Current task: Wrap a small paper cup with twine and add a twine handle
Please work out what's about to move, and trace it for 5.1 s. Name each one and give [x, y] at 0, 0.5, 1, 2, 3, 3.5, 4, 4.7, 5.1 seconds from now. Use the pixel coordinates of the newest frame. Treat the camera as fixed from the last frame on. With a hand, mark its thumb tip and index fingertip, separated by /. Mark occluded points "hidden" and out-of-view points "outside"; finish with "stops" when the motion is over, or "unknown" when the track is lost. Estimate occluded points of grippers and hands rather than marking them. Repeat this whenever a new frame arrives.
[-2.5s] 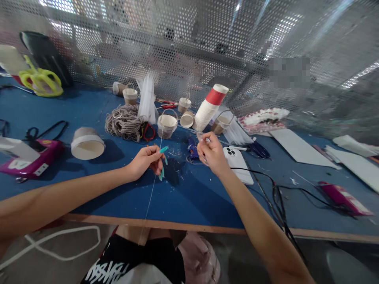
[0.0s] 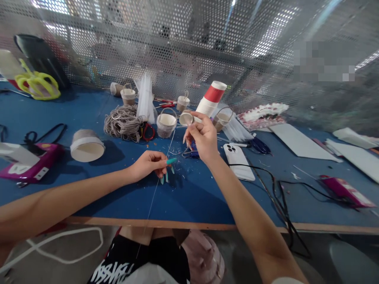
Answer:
thin silver wire: [158, 181] [159, 182] [158, 181] [159, 182] [159, 183] [159, 183] [159, 183] [166, 192] [173, 176]
left hand: [173, 163]/[166, 167] [175, 165]/[167, 168] [174, 164]/[167, 168] [173, 163]/[167, 169] [173, 165]/[169, 170] [173, 165]/[169, 171] [173, 165]/[169, 171] [174, 162]/[168, 164] [155, 134]/[155, 149]
right hand: [187, 121]/[189, 114] [183, 126]/[183, 118] [180, 129]/[178, 126] [179, 131]/[179, 129] [183, 127]/[176, 128] [180, 132]/[179, 129] [180, 130]/[180, 126] [159, 147]/[160, 150] [168, 137]/[167, 145]

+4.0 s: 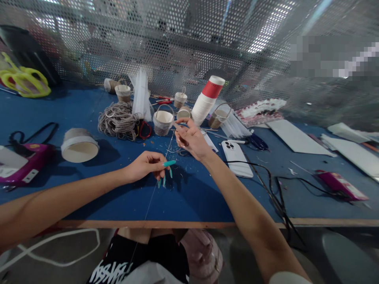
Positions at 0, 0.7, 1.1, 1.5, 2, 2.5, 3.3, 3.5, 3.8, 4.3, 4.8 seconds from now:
thin silver wire: [156, 183] [163, 191] [171, 175] [175, 167] [174, 168] [176, 169] [177, 168] [177, 168] [177, 167] [176, 166] [174, 165]
left hand: [170, 164]/[166, 169] [171, 160]/[165, 162] [150, 132]/[152, 148] [140, 112]/[149, 113] [139, 114]/[153, 135] [150, 126]/[151, 141] [152, 124]/[149, 138] [153, 124]/[148, 138] [152, 123]/[148, 138] [153, 125]/[150, 138] [153, 126]/[151, 138]
right hand: [177, 127]/[177, 123] [155, 145]/[157, 148] [165, 134]/[164, 143] [158, 149]/[160, 158] [155, 155]/[158, 163] [154, 155]/[158, 163] [157, 150]/[160, 158] [157, 148]/[159, 156] [155, 147]/[160, 154] [155, 147]/[165, 155] [156, 145]/[166, 154]

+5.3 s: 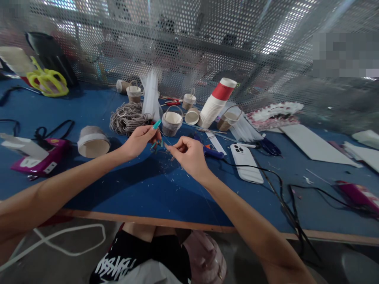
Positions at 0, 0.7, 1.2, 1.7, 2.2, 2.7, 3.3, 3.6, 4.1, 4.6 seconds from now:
thin silver wire: [182, 166] [180, 163] [181, 164] [182, 154] [177, 151] stops
left hand: [161, 125]/[159, 139] [163, 133]/[153, 136] [162, 131]/[153, 133] [164, 130]/[153, 134] [163, 131]/[159, 133] [161, 129]/[157, 137] [162, 131]/[157, 140] [161, 131]/[158, 139] [161, 129]/[158, 136] [152, 122]/[151, 127]
right hand: [166, 145]/[176, 153] [158, 148]/[167, 153] [168, 158]/[165, 162] [170, 151]/[173, 154] [178, 143]/[176, 147] [180, 140]/[179, 144] [179, 141]/[177, 145] [180, 142]/[180, 147] [178, 143]/[181, 150] [177, 146]/[174, 150]

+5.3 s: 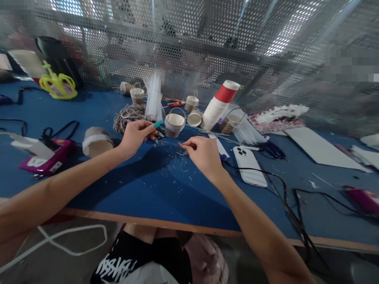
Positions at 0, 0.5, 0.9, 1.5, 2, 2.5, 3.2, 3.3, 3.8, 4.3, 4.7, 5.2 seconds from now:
left hand: [157, 126]/[156, 128] [156, 126]/[156, 128] [156, 124]/[154, 127] [158, 127]/[156, 126] [157, 126]/[152, 123] [154, 125]/[148, 119] [156, 125]/[152, 119] [157, 125]/[152, 119] [154, 124]/[148, 118] stops
right hand: [183, 144]/[182, 147] [183, 144]/[181, 142] [180, 144]/[180, 145] [185, 142]/[183, 145] [184, 142]/[188, 150] [185, 145]/[183, 149] [189, 140]/[187, 145] [189, 139]/[188, 144] [186, 140]/[183, 138] [187, 142]/[182, 143] [190, 144]/[184, 146] [189, 143]/[186, 146]

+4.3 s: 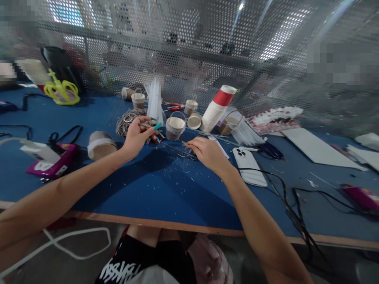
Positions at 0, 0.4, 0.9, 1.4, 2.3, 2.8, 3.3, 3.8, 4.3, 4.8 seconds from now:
right hand: [188, 144]/[183, 146] [191, 146]/[185, 148] [190, 146]/[187, 148] [187, 146]/[190, 152] [190, 146]/[189, 150] [189, 146]/[187, 140] [186, 147]/[186, 141] [188, 147]/[185, 152] [190, 145]/[186, 149] [191, 144]/[187, 148]

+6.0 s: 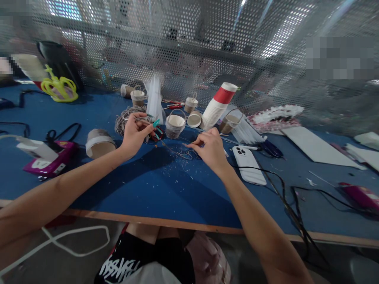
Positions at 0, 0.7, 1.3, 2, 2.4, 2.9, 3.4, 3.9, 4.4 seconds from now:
left hand: [156, 124]/[145, 117] [154, 122]/[148, 121] [155, 122]/[149, 124] [154, 121]/[149, 118] [152, 121]/[145, 117] [152, 126]/[145, 121] stops
right hand: [188, 143]/[194, 149] [187, 143]/[188, 149] [189, 142]/[188, 146] [189, 142]/[188, 146] [189, 142]/[185, 143] [186, 143]/[184, 145] [192, 146]/[188, 148] [188, 144]/[191, 149] [189, 147]/[189, 152]

